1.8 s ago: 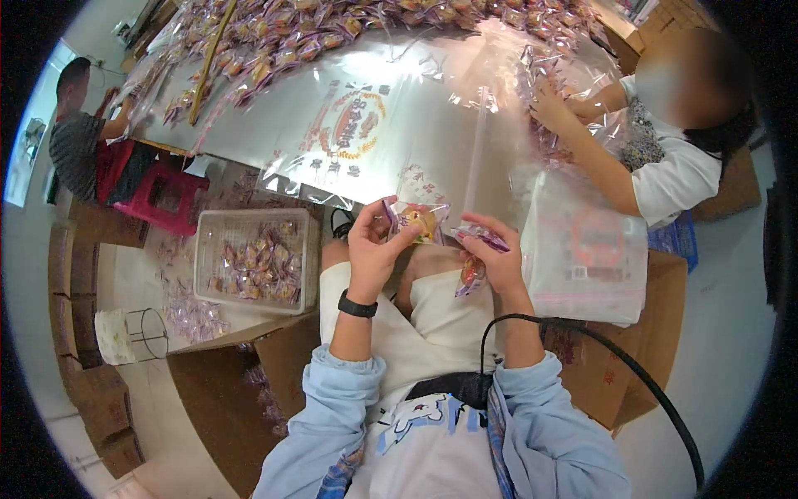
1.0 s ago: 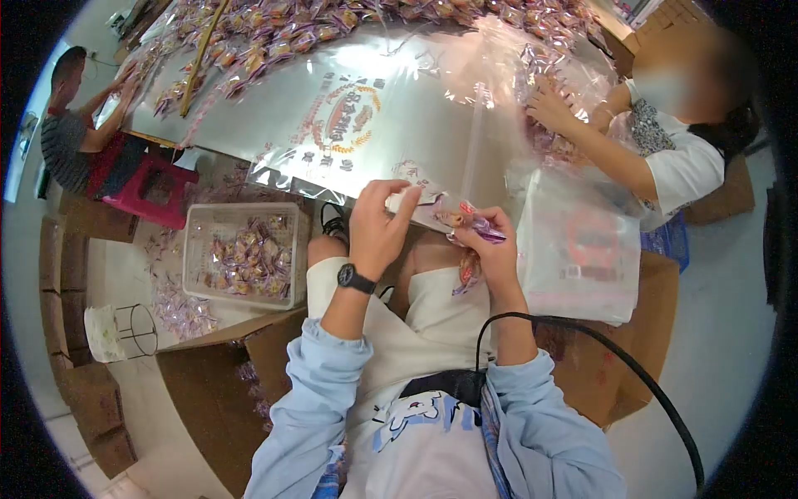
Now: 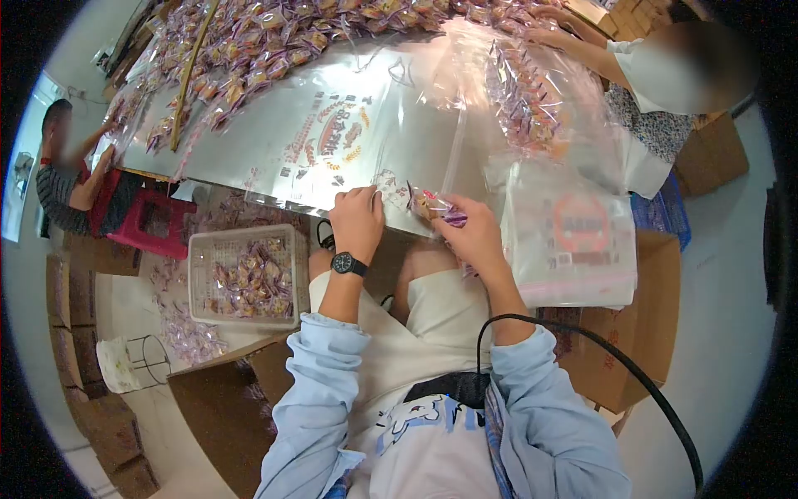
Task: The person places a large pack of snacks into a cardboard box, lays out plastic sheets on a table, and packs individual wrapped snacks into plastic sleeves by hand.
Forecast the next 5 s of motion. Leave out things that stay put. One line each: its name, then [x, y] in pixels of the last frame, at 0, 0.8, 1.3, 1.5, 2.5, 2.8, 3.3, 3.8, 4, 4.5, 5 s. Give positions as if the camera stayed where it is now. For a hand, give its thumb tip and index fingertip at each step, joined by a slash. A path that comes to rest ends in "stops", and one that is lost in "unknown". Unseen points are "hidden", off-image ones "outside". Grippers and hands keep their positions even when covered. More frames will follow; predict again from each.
clear printed plastic bag: [347, 135] [347, 133] [345, 131] [345, 134] [336, 132] [332, 134] [324, 129] [310, 146] [304, 139] [296, 144] [294, 143]
purple-edged wrapped snack: [426, 203] [410, 239] [415, 250] [415, 248] [436, 157] [444, 143] [457, 146] stops
purple-edged wrapped snack: [451, 215] [436, 231] hidden hidden [456, 146] [465, 125] [386, 163] [391, 180] [389, 170] [360, 149] [350, 153]
purple-edged wrapped snack: [470, 268] [483, 265] hidden hidden [492, 190] [469, 180] [407, 192] [409, 192] [399, 191] [377, 193] [378, 184]
left hand: [377, 197]/[374, 188] [393, 202]/[382, 193] [387, 198]/[351, 171] [378, 198]/[342, 171] [365, 186]/[358, 176] [371, 185]/[366, 186] [357, 176]/[356, 177] [362, 174]/[358, 171] [363, 170]/[361, 165] stops
right hand: [438, 221]/[448, 196] [432, 254]/[426, 226] [423, 256]/[437, 243] [420, 254]/[436, 241] [447, 160]/[452, 147] [434, 126]/[449, 118] [383, 174]/[386, 148] [370, 165]/[379, 153] [370, 169]/[365, 145] [369, 165]/[356, 131] [358, 160]/[357, 139]

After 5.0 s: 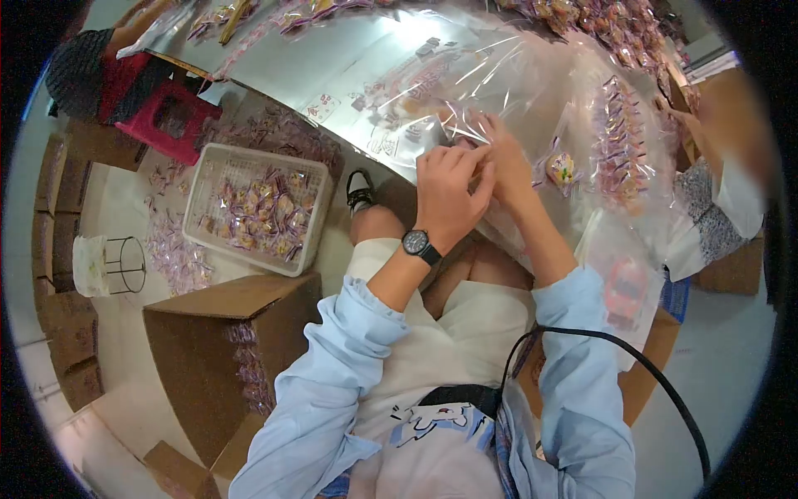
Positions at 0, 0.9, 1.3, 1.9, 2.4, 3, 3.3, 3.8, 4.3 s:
clear printed plastic bag: [430, 94] [411, 106] [417, 104] [433, 105] [440, 96] [418, 94] [422, 89] [393, 84] [403, 89]
purple-edged wrapped snack: [461, 127] [447, 131] [471, 145] [456, 141] hidden hidden hidden [341, 110] [343, 92]
purple-edged wrapped snack: [501, 187] [509, 173] stops
left hand: [488, 167]/[488, 153] [400, 180]/[379, 149] [418, 183]/[392, 151] [468, 169]/[462, 144] [479, 162]/[472, 132] [457, 143]/[457, 137] [475, 155]/[473, 131] [427, 188]/[397, 169] [410, 191]/[413, 184]
right hand: [470, 140]/[474, 115] [453, 137]/[445, 115] [480, 134]/[475, 119] [459, 178]/[461, 137] [444, 169]/[436, 135] [392, 176]/[373, 149] [372, 162]/[358, 130] [344, 132]/[350, 92] [339, 110]/[336, 73]

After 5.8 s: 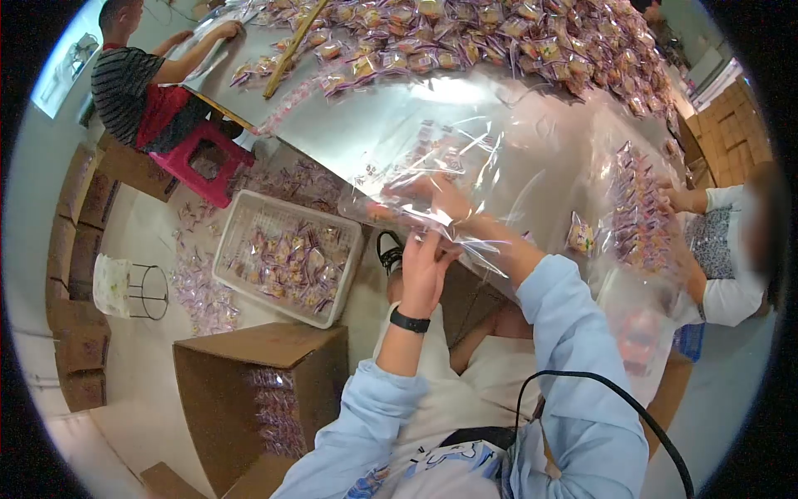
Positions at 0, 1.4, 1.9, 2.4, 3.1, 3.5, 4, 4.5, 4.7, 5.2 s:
clear printed plastic bag: [443, 172] [489, 170] [470, 175] [468, 168] [469, 173] [503, 187] [496, 183] [488, 177] [487, 176] [486, 190]
purple-edged wrapped snack: [393, 203] [444, 157] [408, 182] [389, 190] [387, 188] [404, 195] [404, 195] [404, 195] [404, 195] [414, 204]
left hand: [429, 229]/[429, 220] [391, 178]/[392, 152] [397, 168]/[392, 148] [379, 196]/[353, 191] [494, 276]/[482, 250] [498, 295]/[488, 269] [500, 304]/[481, 268] [491, 308]/[470, 260] [434, 264]/[410, 238] [409, 192]/[393, 152]
right hand: [402, 221]/[387, 190] [445, 186]/[438, 161] [418, 204]/[416, 177] [415, 205]/[407, 182] [431, 187]/[405, 156] [424, 168]/[409, 145] [435, 183]/[414, 167] [430, 173]/[406, 147] [433, 193]/[417, 162] [415, 209]/[415, 181]

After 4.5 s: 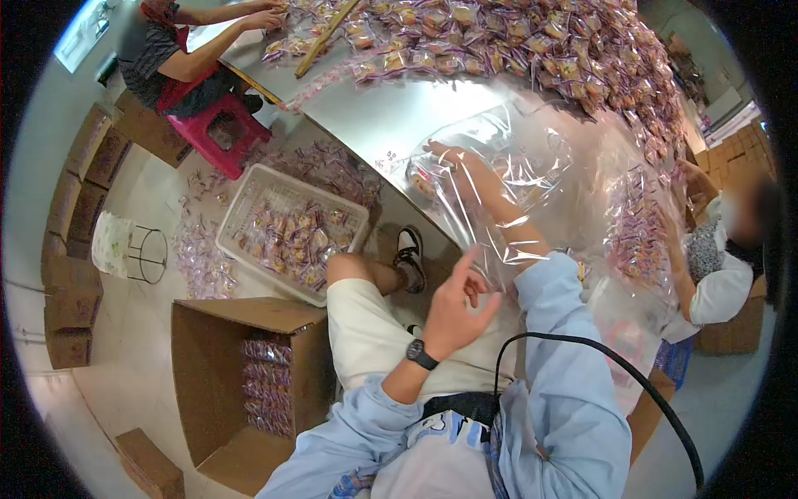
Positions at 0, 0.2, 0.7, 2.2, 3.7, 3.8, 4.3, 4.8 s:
clear printed plastic bag: [499, 177] [499, 175] [497, 188] [484, 195] [502, 206] [504, 207] [512, 202] [511, 202]
purple-edged wrapped snack: [529, 273] [529, 273] [529, 273] [529, 273] [507, 248] [518, 258] [541, 297] [489, 272]
left hand: [490, 293]/[476, 247] [443, 247]/[423, 221] [428, 180]/[416, 143] [415, 171]/[408, 165] [474, 294]/[488, 261] [479, 298]/[496, 263] [490, 285]/[502, 268] [505, 265]/[505, 257]
right hand: [447, 166]/[428, 140] [448, 185]/[437, 155] [430, 197]/[433, 172] [546, 226]/[564, 195] [559, 246]/[522, 248] [574, 260]/[534, 257] [555, 332]/[558, 290] [513, 296]/[523, 266]

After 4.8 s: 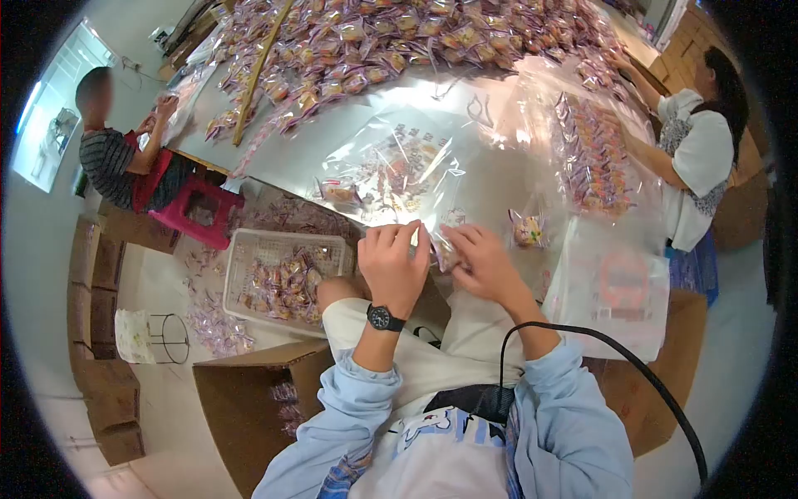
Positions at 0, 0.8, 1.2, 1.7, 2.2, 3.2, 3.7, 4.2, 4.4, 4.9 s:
clear printed plastic bag: [401, 175] [391, 165] [396, 166] [391, 174] [390, 189] [396, 166] [403, 160] [407, 160] [403, 161] [401, 166]
purple-edged wrapped snack: [338, 192] [338, 192] [338, 192] [338, 192] [321, 207] [332, 186] [332, 188] [340, 188] [339, 188] [332, 186]
purple-edged wrapped snack: [446, 249] [343, 184] [340, 187] [339, 198] [346, 192] [356, 163] [350, 171] [354, 163] stops
left hand: [422, 232]/[418, 225] [424, 232]/[415, 219] [360, 224]/[356, 225] [368, 238]/[369, 238] [329, 200]/[330, 200] [335, 170]/[311, 185] [343, 184]/[305, 172] [324, 191]/[307, 176] [315, 185]/[312, 173] [310, 171]/[317, 176]
right hand: [453, 260]/[449, 228] [350, 180]/[353, 163] [343, 191]/[351, 172] [344, 202]/[349, 179] [365, 185]/[353, 168] [368, 179]/[371, 153] [366, 188]/[355, 158] [361, 194]/[370, 149] [354, 189]/[375, 155] [344, 200]/[349, 184]

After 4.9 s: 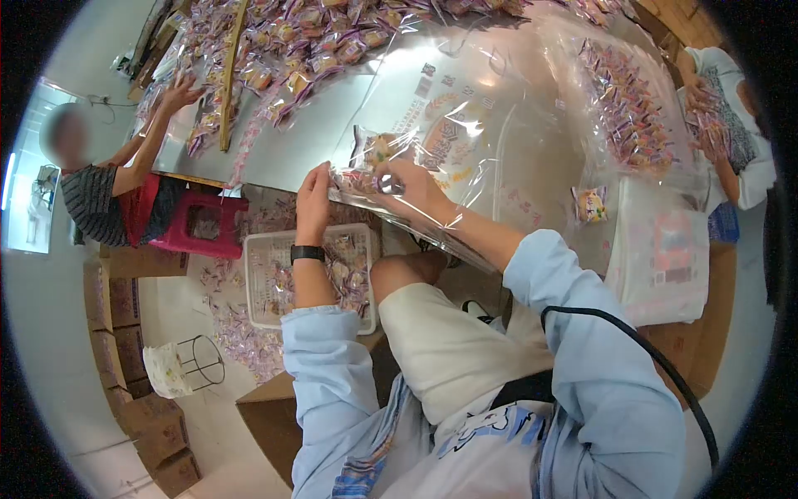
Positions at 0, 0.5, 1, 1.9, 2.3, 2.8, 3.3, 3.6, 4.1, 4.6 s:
purple-edged wrapped snack: [355, 182] [361, 185] [361, 178] [356, 180] [354, 180] [369, 179] [361, 196] [360, 193] [352, 198] [350, 209]
left hand: [323, 167]/[331, 170] [328, 159]/[332, 169] [336, 157]/[333, 173] [400, 161]/[401, 153] [414, 149]/[412, 143] [321, 188]/[313, 182] [329, 180]/[331, 176] [334, 162]/[336, 165] [315, 189]/[303, 188] [360, 194]/[314, 208]
right hand: [376, 197]/[379, 176] [386, 197]/[370, 172] [383, 188]/[376, 162] [387, 175]/[381, 162] [384, 182]/[378, 169] [390, 176]/[383, 159] [382, 198]/[371, 176] [378, 198]/[365, 177] [385, 193]/[378, 180] [385, 171]/[383, 155]

